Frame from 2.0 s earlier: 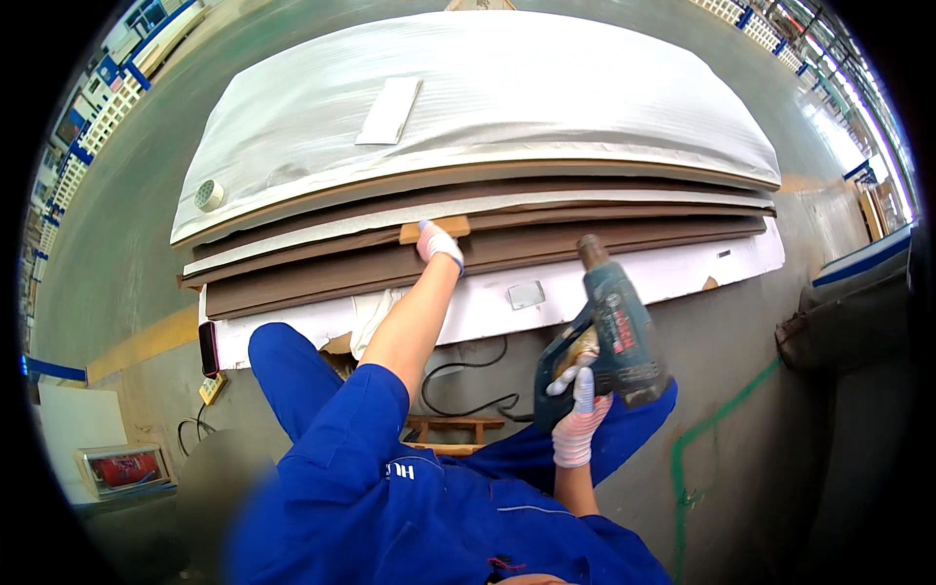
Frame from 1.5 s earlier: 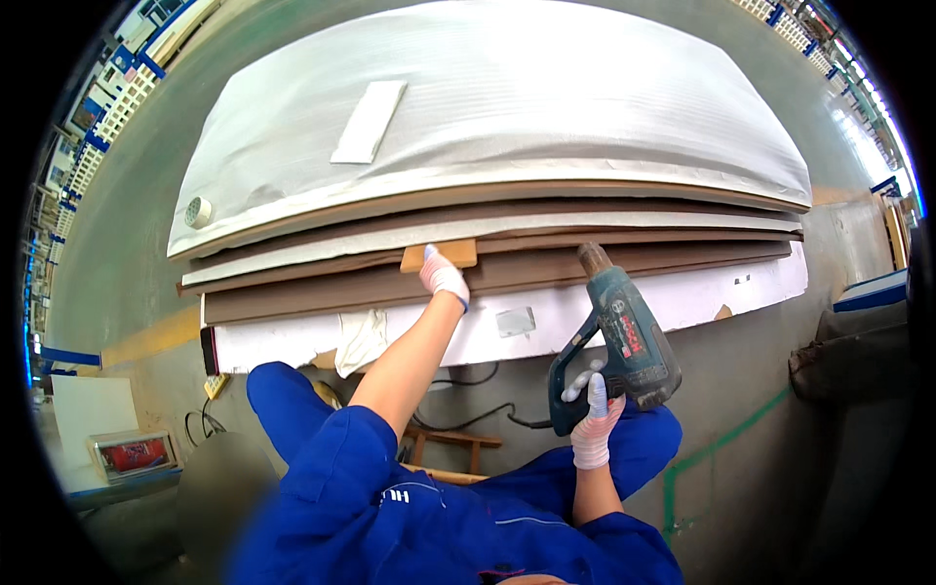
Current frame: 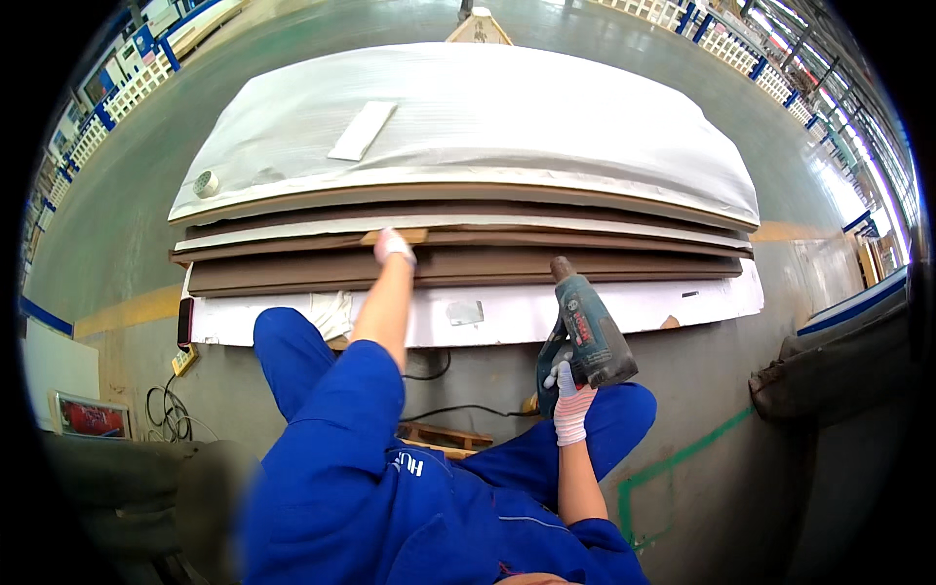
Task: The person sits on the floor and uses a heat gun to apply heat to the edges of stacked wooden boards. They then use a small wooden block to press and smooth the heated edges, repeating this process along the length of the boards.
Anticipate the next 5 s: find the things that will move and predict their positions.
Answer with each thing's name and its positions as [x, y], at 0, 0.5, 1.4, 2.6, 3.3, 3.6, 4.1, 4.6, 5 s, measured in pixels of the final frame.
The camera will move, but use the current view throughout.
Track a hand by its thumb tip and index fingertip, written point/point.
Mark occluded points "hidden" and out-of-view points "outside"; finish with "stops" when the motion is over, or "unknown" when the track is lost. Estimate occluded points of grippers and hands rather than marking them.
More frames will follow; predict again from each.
teal Bosch heat gun: [586, 325] [458, 286] [488, 283] [625, 319] [634, 284] [651, 279] [612, 283] [545, 261] [533, 263]
small wooden block: [395, 237] [330, 260] [403, 246] [495, 237] [532, 246] [563, 247] [496, 243] [438, 241] [399, 242]
left hand: [380, 225]/[389, 225] [338, 262]/[330, 256] [411, 249]/[411, 245] [499, 239]/[499, 236] [538, 250]/[539, 244] [569, 248]/[570, 246] [499, 246]/[499, 242] [440, 243]/[440, 241] [398, 247]/[399, 243]
right hand: [563, 363]/[569, 357] [447, 328]/[452, 322] [471, 322]/[476, 319] [600, 359]/[604, 354] [626, 319]/[629, 316] [642, 311]/[643, 306] [604, 321]/[605, 321] [539, 304]/[542, 303] [527, 306]/[533, 300]

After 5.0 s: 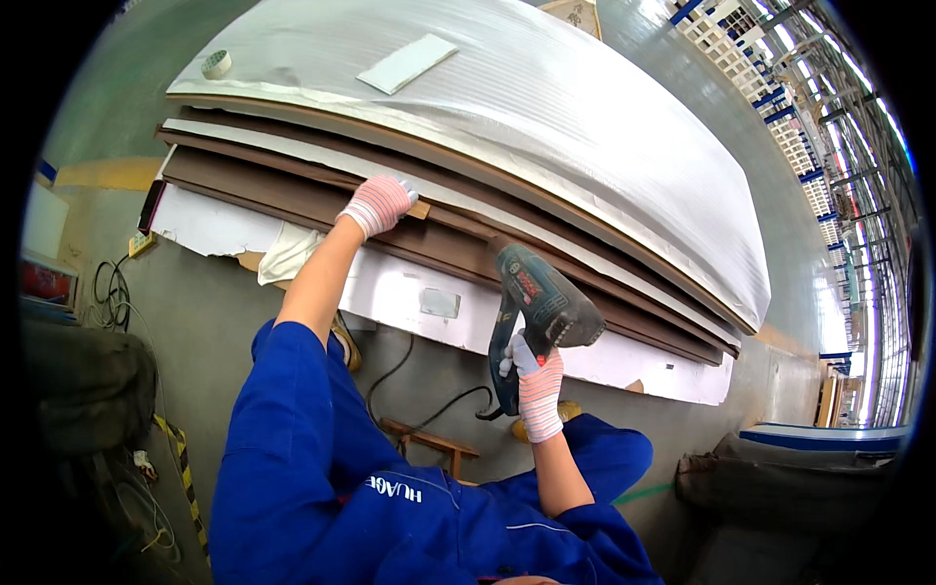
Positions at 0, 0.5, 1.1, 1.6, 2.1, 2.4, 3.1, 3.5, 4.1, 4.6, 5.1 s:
teal Bosch heat gun: [540, 295] [585, 312] [616, 336] [654, 359] [672, 373] [686, 385] [700, 365] [700, 388] [717, 389] [731, 388] [741, 391]
small wooden block: [399, 202] [441, 217] [523, 252] [583, 273] [618, 294] [621, 289] [619, 296] [653, 316] [678, 326] [701, 337] [720, 348]
left hand: [396, 207]/[399, 203] [441, 224]/[444, 218] [520, 254]/[520, 249] [579, 277]/[579, 271] [614, 292]/[613, 289] [615, 287]/[617, 284] [613, 299]/[615, 293] [646, 319]/[648, 311] [668, 328]/[671, 322] [692, 338]/[693, 334] [713, 347]/[713, 344]
right hand: [514, 340]/[523, 335] [562, 350]/[564, 347] [598, 370]/[598, 369] [631, 384]/[633, 383] [651, 395]/[651, 395] [664, 405]/[664, 403] [681, 392]/[680, 392] [685, 410]/[688, 409] [704, 407]/[703, 408] [720, 401]/[718, 400] [730, 400]/[728, 401]

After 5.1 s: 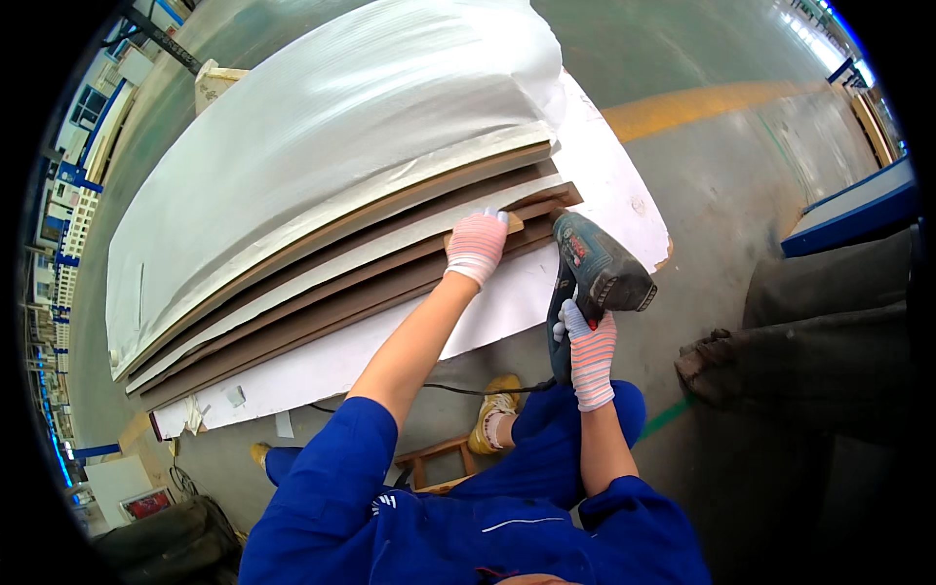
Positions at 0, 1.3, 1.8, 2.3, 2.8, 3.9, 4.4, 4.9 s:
teal Bosch heat gun: [595, 263] [640, 248] [643, 276] [458, 322] [384, 366] [471, 415] [475, 416] [491, 401]
small wooden block: [487, 231] [452, 258] [468, 304] stops
left hand: [494, 232]/[493, 225] [458, 265]/[463, 251] [471, 309]/[472, 283] [479, 367]/[481, 335] [421, 415]/[409, 392] [533, 447]/[498, 425] [533, 442]/[499, 421] [542, 437]/[516, 412]
right hand: [566, 303]/[573, 302] [609, 274]/[610, 274] [604, 303]/[609, 302] [456, 391]/[477, 358] [576, 191]/[568, 175] [570, 195]/[569, 191] [570, 159]/[566, 162] [569, 193]/[575, 203]

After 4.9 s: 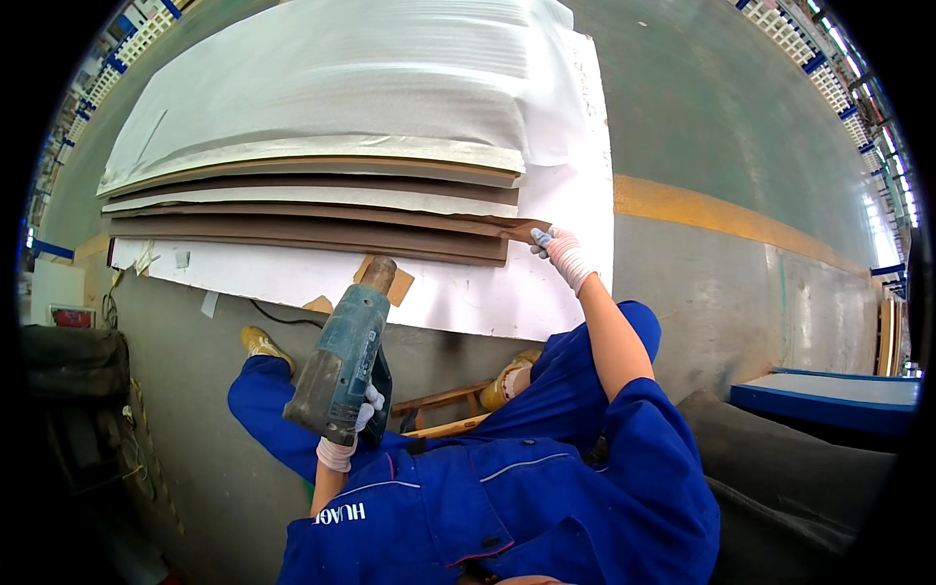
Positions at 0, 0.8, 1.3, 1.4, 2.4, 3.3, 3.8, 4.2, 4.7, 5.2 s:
teal Bosch heat gun: [347, 358] [366, 361] [273, 367] [270, 364] [327, 359] [328, 353] [329, 357] [341, 354] [431, 296] [438, 290]
small wooden block: [389, 281] [389, 281] [382, 275] [382, 276] [509, 252] [509, 241] [525, 236] [621, 250] [609, 194] [563, 233]
left hand: [370, 409]/[362, 378] [374, 409]/[371, 379] [289, 416]/[295, 381] [288, 413]/[292, 378] [341, 414]/[341, 378] [342, 407]/[345, 373] [340, 408]/[341, 378] [356, 402]/[354, 382] [428, 327]/[433, 320] [454, 332]/[448, 322]
right hand: [530, 230]/[531, 241] [569, 248]/[572, 259] [385, 301]/[402, 267] [390, 301]/[404, 266] [504, 242]/[488, 256] [509, 228]/[490, 252] [531, 226]/[509, 245] [631, 232]/[610, 237] [603, 210]/[614, 203] [573, 250]/[565, 231]

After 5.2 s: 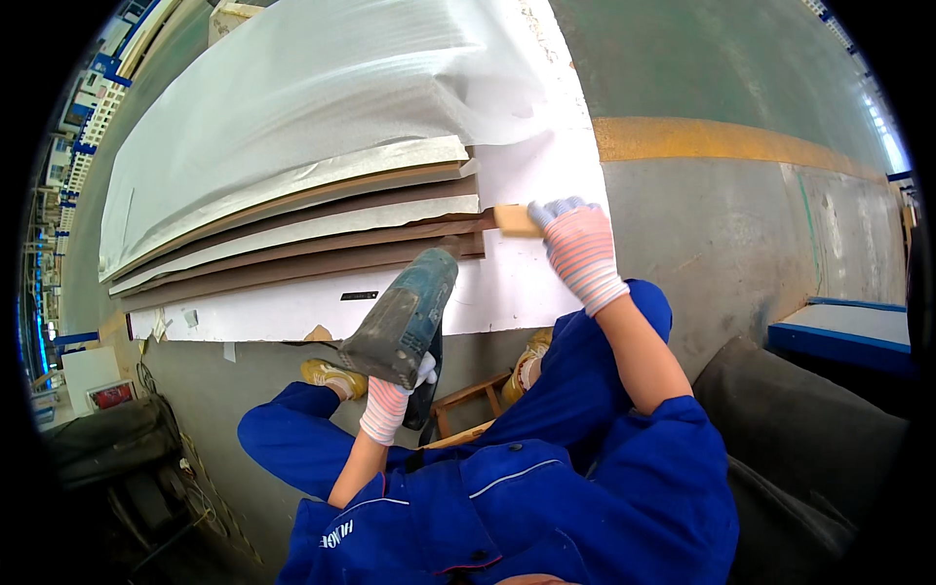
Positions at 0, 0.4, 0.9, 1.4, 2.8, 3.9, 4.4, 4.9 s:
teal Bosch heat gun: [405, 314] [379, 323] [365, 351] [326, 360] [283, 327] [268, 349] [328, 322] [382, 314]
small wooden block: [526, 221] [490, 248] [473, 238] [452, 235] [384, 235] [404, 234] [455, 279] [484, 264]
left hand: [431, 358]/[425, 345] [390, 373]/[396, 349] [387, 397]/[375, 371] [351, 397]/[351, 378] [307, 358]/[306, 357] [289, 373]/[288, 365] [341, 357]/[338, 332] [387, 351]/[388, 317]
right hand: [551, 232]/[537, 212] [508, 251]/[499, 232] [488, 241]/[480, 226] [467, 236]/[462, 225] [388, 241]/[385, 228] [398, 230]/[403, 229] [450, 293]/[462, 279] [489, 255]/[488, 258]

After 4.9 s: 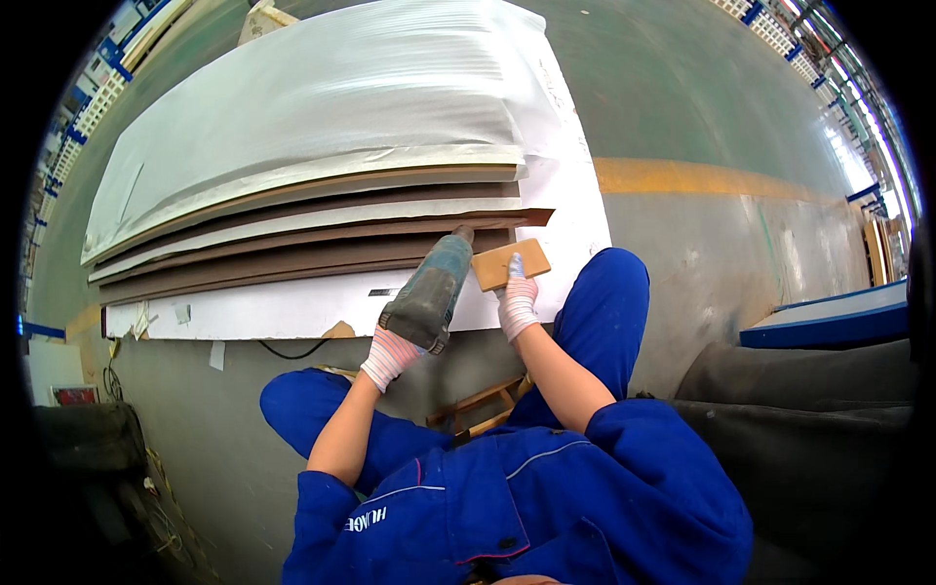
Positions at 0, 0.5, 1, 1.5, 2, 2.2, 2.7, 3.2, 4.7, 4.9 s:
teal Bosch heat gun: [431, 292] [403, 296] [398, 300] [394, 301] [387, 297] [385, 304] [362, 311] [336, 324] [183, 370] [190, 386]
small wooden block: [510, 263] [492, 240] [496, 236] [501, 231] [519, 228] [534, 227] [474, 229] [445, 227] [444, 295] [425, 319]
left hand: [433, 328]/[436, 297] [405, 338]/[408, 305] [407, 347]/[405, 311] [395, 349]/[395, 319] [392, 339]/[388, 310] [391, 341]/[390, 314] [369, 346]/[370, 321] [345, 353]/[346, 328] [195, 355]/[200, 356] [192, 366]/[199, 367]
right hand: [518, 254]/[511, 260] [502, 228]/[487, 249] [506, 221]/[494, 245] [507, 220]/[488, 237] [530, 215]/[511, 232] [542, 214]/[526, 230] [475, 216]/[469, 239] [448, 223]/[441, 232] [438, 292]/[455, 278] [406, 266]/[417, 235]

